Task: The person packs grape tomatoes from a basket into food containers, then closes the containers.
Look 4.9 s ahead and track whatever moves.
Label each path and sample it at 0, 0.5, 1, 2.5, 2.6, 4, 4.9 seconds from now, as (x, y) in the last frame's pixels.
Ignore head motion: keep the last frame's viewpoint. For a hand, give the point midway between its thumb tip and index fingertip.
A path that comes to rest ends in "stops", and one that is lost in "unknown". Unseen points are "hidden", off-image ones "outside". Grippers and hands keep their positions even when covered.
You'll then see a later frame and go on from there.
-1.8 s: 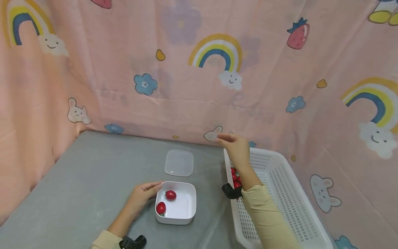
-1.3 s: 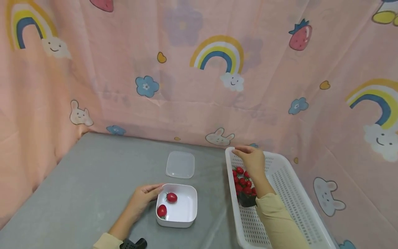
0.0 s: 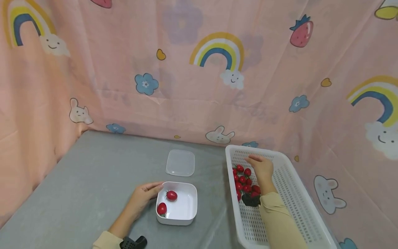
red grape tomato: (248, 172) (248, 172) (248, 172) (249, 170) (250, 167) (224, 151) (206, 160)
right hand: (253, 157) (255, 159) (256, 164) (254, 167) (255, 165) (232, 148) (214, 157)

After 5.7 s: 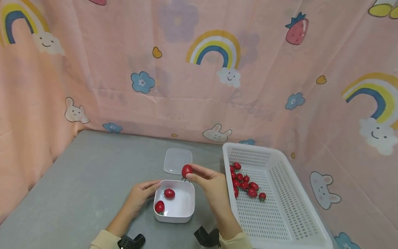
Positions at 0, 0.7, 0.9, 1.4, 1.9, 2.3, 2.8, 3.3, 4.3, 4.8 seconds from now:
red grape tomato: (187, 171) (172, 185) (168, 188) (164, 189) (162, 192) stops
right hand: (195, 167) (178, 183) (174, 184) (170, 187) (168, 190) (168, 190) (174, 179) (183, 158) (232, 135) (248, 141)

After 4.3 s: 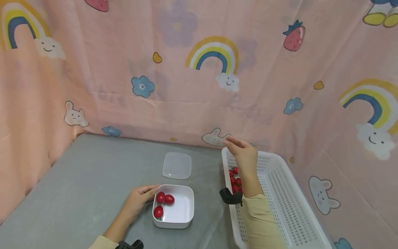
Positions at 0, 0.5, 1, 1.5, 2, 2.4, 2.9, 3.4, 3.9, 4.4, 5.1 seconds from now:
red grape tomato: (236, 170) (236, 170) (236, 170) (236, 170) (236, 170) (236, 170) (236, 170) (236, 170) (237, 170) (240, 165) (237, 152)
right hand: (231, 138) (247, 145) (248, 153) (248, 156) (247, 157) (246, 159) (245, 162) (242, 165) (241, 169) (244, 162) (242, 148)

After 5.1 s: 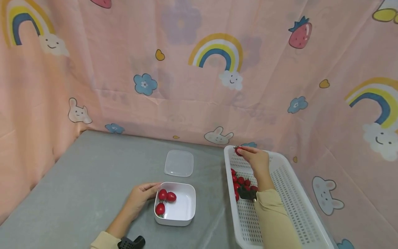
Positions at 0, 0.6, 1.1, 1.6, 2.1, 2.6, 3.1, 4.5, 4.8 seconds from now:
red grape tomato: (239, 151) (231, 149) (223, 151) (211, 156) (198, 162) (189, 168) (180, 180) (170, 199) (169, 200)
right hand: (245, 147) (237, 145) (228, 147) (216, 154) (202, 159) (194, 166) (185, 176) (174, 198) (173, 200)

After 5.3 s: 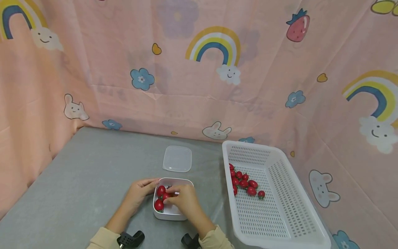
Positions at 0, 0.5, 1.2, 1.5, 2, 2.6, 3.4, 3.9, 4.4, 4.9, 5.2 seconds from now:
right hand: (171, 197) (172, 193) (174, 160) (180, 149) (196, 140) (226, 136) (238, 146) (239, 151) (238, 157) (236, 160) (235, 162)

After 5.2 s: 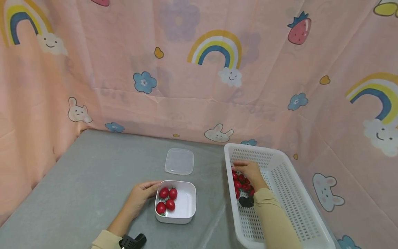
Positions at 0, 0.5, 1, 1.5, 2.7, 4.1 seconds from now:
red grape tomato: (234, 169) (234, 168) (235, 158) (231, 150) (211, 150) (186, 161)
right hand: (238, 164) (237, 167) (241, 156) (238, 147) (218, 147) (193, 159)

